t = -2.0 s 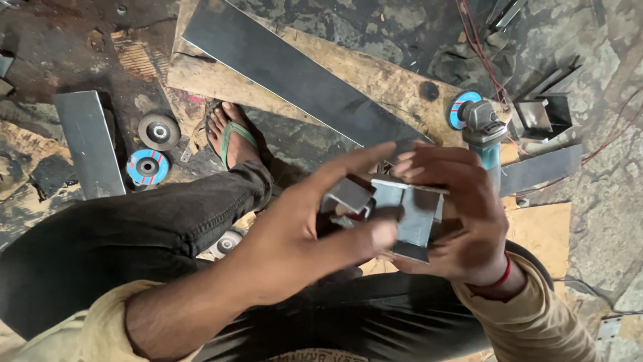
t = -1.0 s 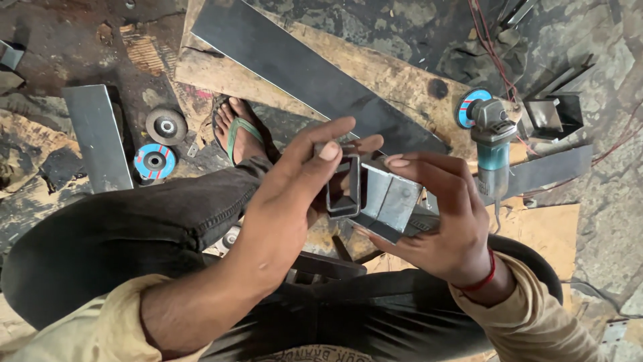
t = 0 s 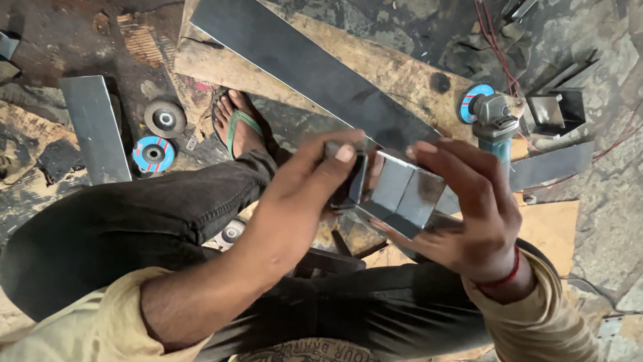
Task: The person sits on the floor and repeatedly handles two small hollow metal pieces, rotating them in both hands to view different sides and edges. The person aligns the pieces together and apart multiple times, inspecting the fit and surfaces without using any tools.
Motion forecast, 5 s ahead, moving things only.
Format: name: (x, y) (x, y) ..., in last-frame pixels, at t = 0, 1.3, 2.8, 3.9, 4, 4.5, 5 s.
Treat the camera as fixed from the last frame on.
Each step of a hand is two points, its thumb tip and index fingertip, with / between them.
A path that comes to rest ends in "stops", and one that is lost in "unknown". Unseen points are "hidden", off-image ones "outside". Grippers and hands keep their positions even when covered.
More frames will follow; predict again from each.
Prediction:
small hollow rectangular steel piece: (348, 179) (357, 198) (354, 180) (346, 183) (350, 184) (359, 184) (360, 199)
small shiny steel channel piece: (402, 194) (394, 218) (405, 206) (413, 205) (412, 203) (410, 207) (394, 214)
left hand: (341, 152)/(363, 140) (368, 171)/(373, 160) (385, 211)/(366, 140) (372, 186)/(373, 136) (347, 155)/(369, 134) (332, 146)/(366, 150) (349, 156)/(371, 164)
right hand: (372, 207)/(427, 148) (352, 233)/(400, 164) (375, 220)/(417, 156) (378, 230)/(427, 151) (379, 231)/(432, 154) (375, 231)/(446, 151) (365, 233)/(411, 157)

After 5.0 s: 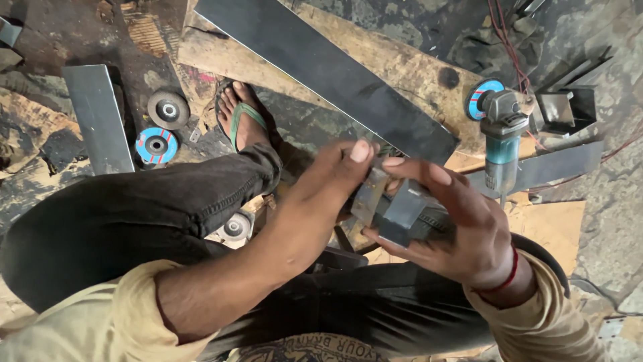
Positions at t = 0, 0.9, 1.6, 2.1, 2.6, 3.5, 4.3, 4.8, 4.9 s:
small hollow rectangular steel piece: (368, 195) (363, 186) (366, 197) (364, 202) (359, 192) (341, 169) (361, 197) stops
small shiny steel channel piece: (404, 211) (407, 198) (407, 209) (404, 212) (404, 204) (387, 198) (377, 207) (376, 201) (376, 206)
left hand: (359, 150)/(380, 159) (371, 162)/(382, 160) (358, 150)/(381, 166) (353, 149)/(382, 165) (374, 168)/(381, 159) (353, 145)/(359, 139) (354, 156)/(371, 155) (361, 161)/(374, 160) (368, 168)/(377, 159)
right hand: (372, 230)/(424, 153) (372, 221)/(438, 139) (373, 241)/(420, 158) (370, 246)/(410, 160) (367, 242)/(424, 149) (358, 234)/(408, 157) (345, 228)/(383, 170) (346, 234)/(409, 142) (349, 234)/(400, 148)

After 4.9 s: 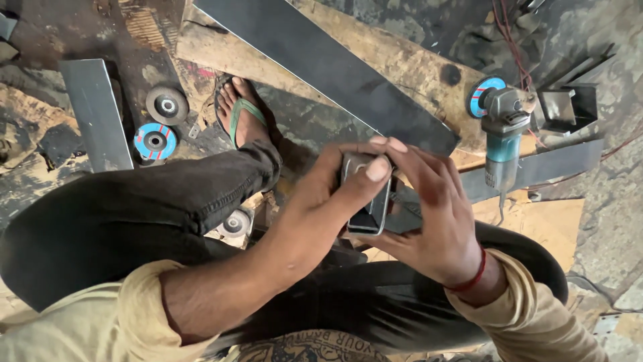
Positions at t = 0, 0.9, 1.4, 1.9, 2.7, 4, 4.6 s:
small hollow rectangular steel piece: (367, 199) (371, 203) (374, 205) (365, 205) (363, 196) (364, 198) (357, 183)
small shiny steel channel piece: (380, 205) (385, 204) (387, 206) (377, 209) (390, 202) (408, 186) (393, 193)
left hand: (373, 166)/(380, 157) (368, 159)/(383, 163) (367, 159)/(385, 164) (376, 172)/(383, 168) (353, 145)/(382, 161) (349, 132)/(384, 143) (383, 159)/(389, 168)
right hand: (351, 232)/(405, 147) (350, 225)/(397, 147) (353, 225)/(388, 148) (364, 219)/(385, 157) (362, 230)/(405, 162) (376, 219)/(450, 145) (370, 231)/(423, 153)

